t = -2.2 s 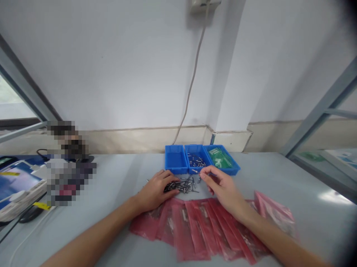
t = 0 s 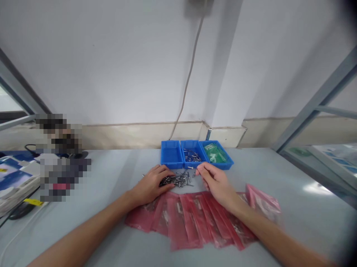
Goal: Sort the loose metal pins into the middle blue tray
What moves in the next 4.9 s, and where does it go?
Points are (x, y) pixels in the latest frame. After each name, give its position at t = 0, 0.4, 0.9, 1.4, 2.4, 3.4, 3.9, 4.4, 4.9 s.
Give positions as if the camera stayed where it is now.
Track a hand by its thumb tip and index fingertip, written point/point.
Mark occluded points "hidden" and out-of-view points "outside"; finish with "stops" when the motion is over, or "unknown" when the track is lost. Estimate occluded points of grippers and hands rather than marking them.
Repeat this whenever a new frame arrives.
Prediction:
small metal pin: (194, 168) (192, 169) (199, 168) (201, 163) hidden hidden hidden hidden hidden
small metal pin: hidden hidden hidden hidden (194, 176) (192, 169) (191, 170) (192, 167) (195, 164)
right hand: (198, 165)/(197, 176) (195, 168)/(196, 173) (198, 164)/(202, 178) (200, 162)/(204, 170) (198, 176)/(196, 179) (194, 168)/(197, 177) (193, 171)/(195, 173) (193, 170)/(194, 174) (196, 166)/(195, 170)

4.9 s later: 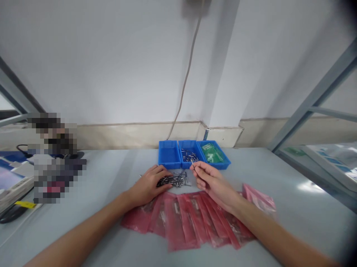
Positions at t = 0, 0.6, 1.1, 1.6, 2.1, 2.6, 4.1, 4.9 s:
small metal pin: hidden hidden hidden (187, 182) (188, 179) (192, 173) (192, 168) (193, 172)
right hand: (194, 166)/(193, 169) (196, 162)/(193, 161) (188, 183)/(183, 176) (191, 181)/(190, 185) (192, 176)/(191, 183) (194, 172)/(192, 176) (196, 168)/(192, 171) (192, 172)/(196, 173)

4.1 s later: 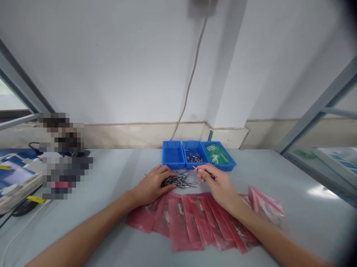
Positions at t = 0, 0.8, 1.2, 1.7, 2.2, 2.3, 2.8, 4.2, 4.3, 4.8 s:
right hand: (199, 169)/(195, 172) (196, 172)/(200, 174) (200, 167)/(195, 170) (202, 165)/(197, 167) (198, 171)/(195, 171) (197, 171)/(195, 171) (198, 169)/(194, 172) (200, 164)/(199, 171) (200, 163)/(199, 170) (198, 165)/(195, 163)

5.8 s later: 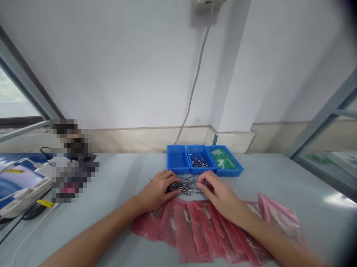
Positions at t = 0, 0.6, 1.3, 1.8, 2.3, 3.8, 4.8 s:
small metal pin: (199, 183) (201, 179) (203, 178) (208, 172) stops
right hand: (201, 182)/(201, 187) (202, 180)/(204, 183) (205, 175)/(207, 177) (208, 172)/(207, 173) (207, 173)/(207, 176) (207, 173)/(204, 172) (207, 172)/(207, 176)

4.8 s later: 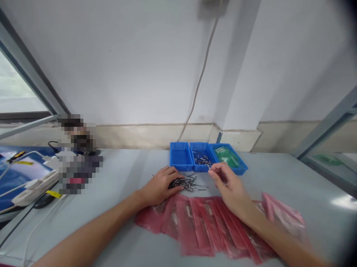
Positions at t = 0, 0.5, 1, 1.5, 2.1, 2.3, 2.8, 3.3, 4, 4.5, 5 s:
small metal pin: (210, 168) (208, 168) (207, 168) (206, 171) (208, 171) (202, 174) (202, 173) (202, 172) (203, 171) stops
right hand: (211, 169)/(211, 173) (210, 171)/(209, 174) (209, 171)/(208, 174) (207, 173)/(210, 178) (209, 172)/(211, 175) (207, 176)/(209, 179) (207, 174)/(207, 178) (207, 174)/(206, 178) stops

